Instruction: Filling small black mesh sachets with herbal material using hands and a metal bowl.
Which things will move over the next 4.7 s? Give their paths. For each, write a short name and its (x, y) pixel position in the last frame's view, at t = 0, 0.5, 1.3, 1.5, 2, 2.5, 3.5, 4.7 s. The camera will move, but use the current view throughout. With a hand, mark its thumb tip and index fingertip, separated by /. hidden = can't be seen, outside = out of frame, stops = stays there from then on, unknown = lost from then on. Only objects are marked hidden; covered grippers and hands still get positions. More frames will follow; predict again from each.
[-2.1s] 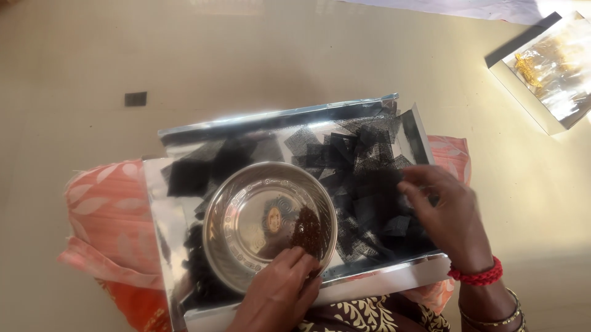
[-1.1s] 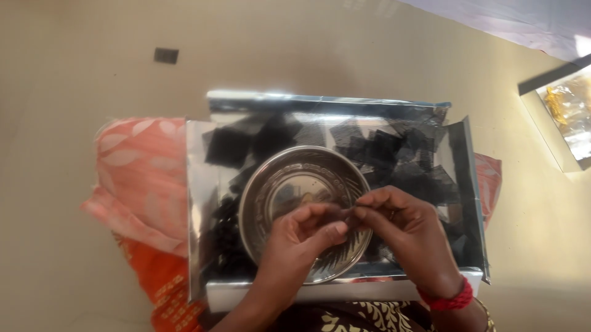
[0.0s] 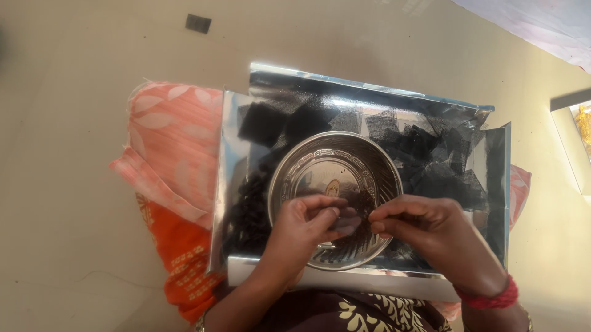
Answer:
left hand: (336, 207)/(347, 203) (346, 213)/(358, 207) (335, 211)/(349, 205) (340, 213)/(354, 209) (335, 208)/(344, 201) (336, 212)/(347, 209) (331, 205)/(340, 202) (340, 211)/(350, 206)
right hand: (382, 225)/(373, 217) (375, 218)/(362, 211) (385, 215)/(376, 199) (367, 221)/(357, 210) (364, 223)/(356, 205) (366, 225)/(358, 208) (364, 226)/(360, 221) (376, 242)/(365, 211)

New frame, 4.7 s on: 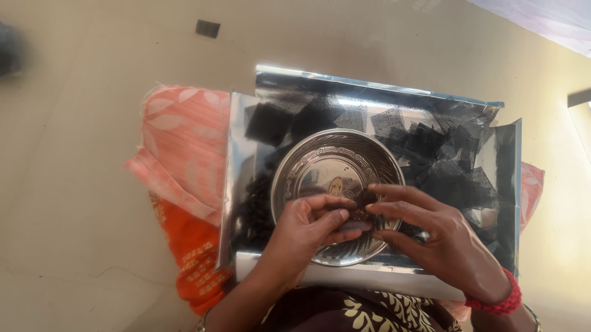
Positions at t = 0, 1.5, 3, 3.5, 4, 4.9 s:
black mesh square: (356, 216) (351, 214) (359, 216) (369, 219) (362, 218) (366, 217)
left hand: (343, 210)/(353, 205) (348, 214)/(345, 208) (358, 216)/(359, 210) (359, 223)/(361, 216) (353, 214)/(352, 204) (361, 224)/(358, 214)
right hand: (379, 240)/(368, 210) (357, 229)/(352, 205) (366, 225)/(360, 216) (372, 221)/(368, 212) (362, 235)/(355, 212) (374, 212)/(369, 197)

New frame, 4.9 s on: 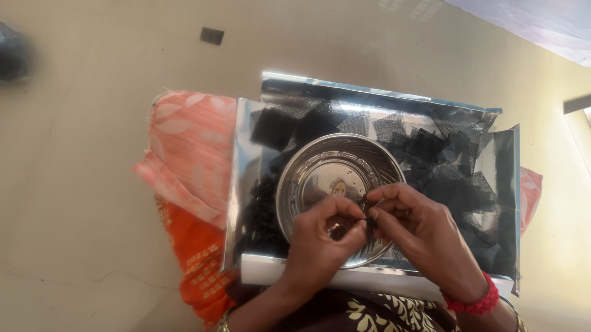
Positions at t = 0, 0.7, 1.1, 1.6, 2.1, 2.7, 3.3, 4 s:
black mesh square: (368, 219) (376, 225) (373, 228) (376, 227) (365, 230) (371, 228) (276, 169) hidden
left hand: (363, 227)/(361, 217) (370, 234)/(365, 225) (363, 229)/(357, 217) (370, 235)/(365, 219) (362, 233)/(357, 212) (367, 239)/(363, 226) (269, 180)/(263, 168) (378, 215)/(376, 194)
right hand: (376, 215)/(371, 200) (381, 228)/(376, 209) (394, 220)/(390, 186) (383, 228)/(373, 207) (374, 240)/(370, 201) (379, 226)/(371, 207) (427, 205)/(445, 178) (430, 217)/(421, 206)

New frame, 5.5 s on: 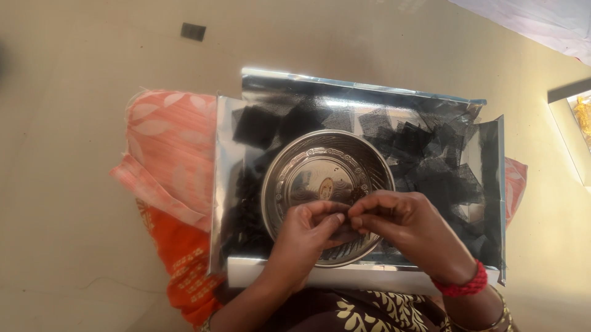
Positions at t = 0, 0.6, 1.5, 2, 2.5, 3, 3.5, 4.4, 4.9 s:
black mesh square: (346, 221) (345, 218) (342, 216) (341, 215) (343, 217) (348, 217) (343, 212) (354, 209) (358, 217)
left hand: (340, 213)/(351, 211) (339, 212)/(352, 210) (337, 210)/(350, 208) (328, 210)/(340, 206) (333, 213)/(346, 209) (341, 225)/(346, 213) (343, 215)/(340, 201) (347, 220)/(344, 201) (348, 217)/(351, 204)
right hand: (360, 223)/(349, 217) (361, 215)/(355, 208) (364, 219)/(353, 203) (358, 241)/(347, 207) (359, 222)/(353, 211) (363, 222)/(358, 205) (346, 218)/(341, 197) (360, 216)/(353, 195) (361, 218)/(353, 211)

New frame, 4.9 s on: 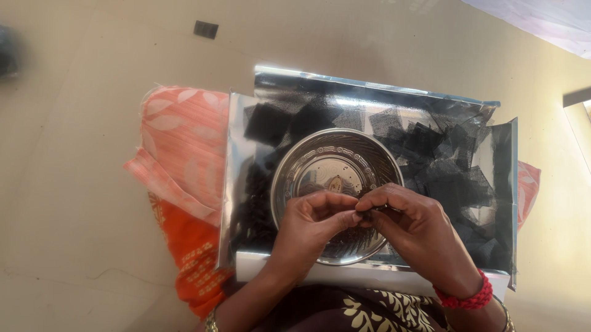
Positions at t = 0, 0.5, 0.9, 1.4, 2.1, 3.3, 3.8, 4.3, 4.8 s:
black mesh square: (365, 217) (363, 215) (363, 219) (367, 219) (352, 224) (356, 225) (367, 226) (354, 220) (364, 224)
left hand: (355, 216)/(358, 203) (351, 216)/(353, 205) (354, 220)/(355, 213) (361, 227)/(361, 219) (353, 226)/(349, 211) (352, 226)/(345, 211) (361, 242)/(355, 224) (351, 230)/(342, 213) (359, 237)/(354, 227)
right hand: (368, 218)/(360, 210) (369, 238)/(355, 198) (372, 231)/(369, 222) (373, 223)/(368, 215) (372, 242)/(347, 208) (371, 241)/(355, 209) (374, 230)/(376, 242) (367, 241)/(351, 213) (369, 230)/(380, 234)

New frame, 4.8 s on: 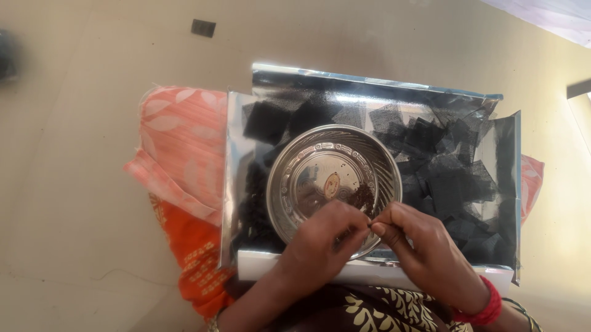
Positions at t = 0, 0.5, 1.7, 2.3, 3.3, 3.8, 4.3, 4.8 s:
black mesh square: (370, 223) (374, 222) (373, 223) (262, 177) hidden hidden hidden hidden
black mesh square: hidden hidden hidden hidden (444, 199) (471, 202) (354, 205) (326, 201)
left hand: (366, 236)/(360, 226) (370, 234)/(365, 218) (365, 237)/(370, 225) (266, 182)/(266, 168) (325, 194)/(330, 185) (402, 226)/(400, 218) (349, 203)/(355, 200) (317, 194)/(326, 188)
right hand: (376, 229)/(387, 232) (380, 227)/(384, 223) (376, 223)/(382, 233) (450, 206)/(458, 186) (454, 209)/(454, 201) (493, 212)/(487, 197) (399, 217)/(392, 201) (363, 230)/(354, 219)

